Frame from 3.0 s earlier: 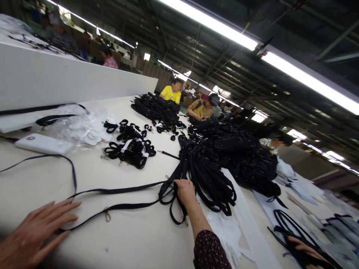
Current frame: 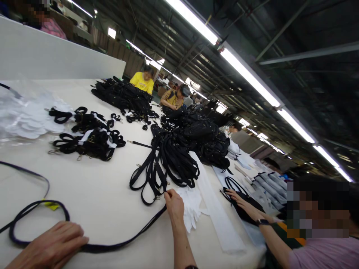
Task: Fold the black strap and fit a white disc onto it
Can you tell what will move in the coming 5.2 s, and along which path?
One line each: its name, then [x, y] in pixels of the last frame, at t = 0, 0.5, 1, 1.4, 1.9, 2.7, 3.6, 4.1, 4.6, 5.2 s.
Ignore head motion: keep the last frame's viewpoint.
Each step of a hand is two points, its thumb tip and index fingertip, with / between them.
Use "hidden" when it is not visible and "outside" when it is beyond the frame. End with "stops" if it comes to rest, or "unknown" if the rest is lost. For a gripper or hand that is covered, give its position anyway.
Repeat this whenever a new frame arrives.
black strap with metal clasps: [104, 248] [79, 216] [110, 237] [114, 231] [113, 233] [117, 226] [108, 220] [109, 217] stops
left hand: [78, 241]/[92, 237] [93, 238]/[96, 243] [95, 232]/[101, 235] [100, 229]/[102, 236] [99, 224]/[98, 231] [102, 222]/[104, 227] [86, 222]/[103, 205] [50, 223]/[64, 193] [62, 221]/[65, 221] [72, 210]/[67, 214]
right hand: [168, 192]/[167, 195] [92, 212]/[82, 209] [121, 253]/[124, 225] [129, 231]/[126, 228] [130, 237]/[127, 231] [144, 229]/[132, 226] [128, 221]/[121, 214] [133, 218]/[126, 210] [132, 218]/[126, 210] [131, 218]/[126, 214]

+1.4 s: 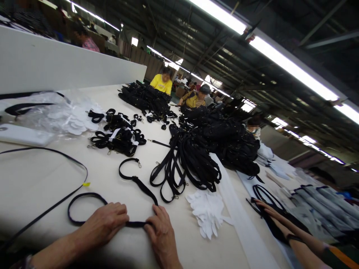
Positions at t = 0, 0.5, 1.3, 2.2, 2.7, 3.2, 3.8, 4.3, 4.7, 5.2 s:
black strap with metal clasps: [135, 224] [134, 226] [138, 220] [130, 213] [131, 210] [132, 210] [131, 208] [130, 212] [127, 217] [130, 216]
left hand: [124, 220]/[124, 226] [122, 215]/[122, 221] [125, 214]/[127, 219] [112, 211]/[126, 198] [86, 207]/[97, 183] [95, 206]/[97, 208] [102, 198]/[99, 201] [101, 199]/[100, 203] [101, 198]/[100, 201] [108, 207]/[120, 192]
right hand: [148, 227]/[145, 224] [149, 233]/[146, 227] [162, 228]/[151, 222] [147, 217]/[141, 209] [151, 215]/[146, 206] [151, 215]/[145, 207] [150, 214]/[145, 210] [150, 216]/[147, 214] [134, 235]/[142, 213] [141, 222]/[137, 223]

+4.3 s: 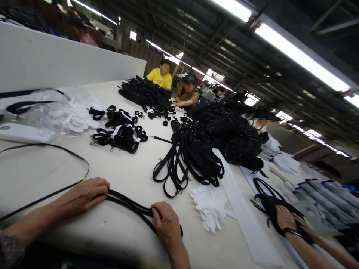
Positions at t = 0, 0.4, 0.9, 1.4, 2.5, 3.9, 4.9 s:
black strap with metal clasps: [135, 207] [132, 212] [135, 211] [138, 217] [139, 217] [116, 207] [123, 207]
left hand: [106, 194]/[105, 198] [106, 194]/[105, 197] [113, 202]/[124, 188] [132, 206]/[135, 208] [130, 203]/[137, 206] [110, 193]/[119, 197] [109, 203]/[122, 196]
right hand: [155, 210]/[152, 209] [139, 228]/[146, 208] [146, 216]/[142, 217] [147, 216]/[142, 212] [153, 215]/[144, 209] [136, 210]/[134, 207] [137, 213]/[135, 202]

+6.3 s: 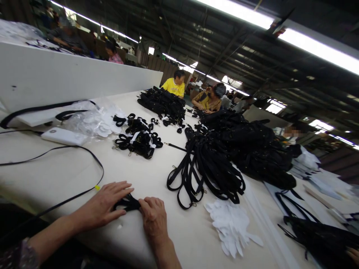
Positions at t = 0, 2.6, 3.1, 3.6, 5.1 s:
black strap with metal clasps: [129, 203] hidden hidden [145, 206] hidden
white paper strip with rounded ends: hidden hidden [247, 232] [186, 240] [174, 233]
right hand: [141, 206]/[138, 200] [243, 229]/[248, 227] [255, 240]/[248, 237] [201, 251]/[196, 246] [186, 235]/[181, 234]

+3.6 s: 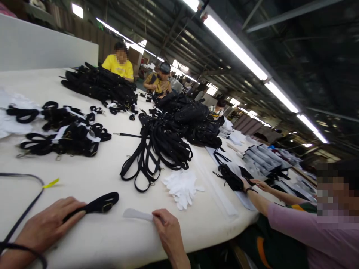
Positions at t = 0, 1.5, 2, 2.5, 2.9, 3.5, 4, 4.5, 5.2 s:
white paper strip with rounded ends: [143, 216] [132, 216] [132, 211] [127, 209] [104, 229] [95, 220] [92, 229] [90, 223] [89, 213]
right hand: [157, 216]/[153, 215] [143, 211]/[138, 213] [143, 210]/[137, 211] [131, 212]/[128, 209] [93, 214]/[97, 212] [91, 217]/[92, 208] [90, 228]/[94, 221] [100, 234]/[83, 228] [90, 213]/[86, 208]

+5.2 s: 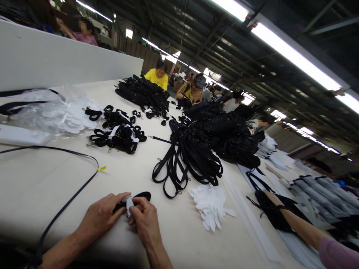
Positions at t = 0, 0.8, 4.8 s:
right hand: [132, 207]/[129, 201] [127, 207]/[125, 210] [127, 201]/[130, 197]

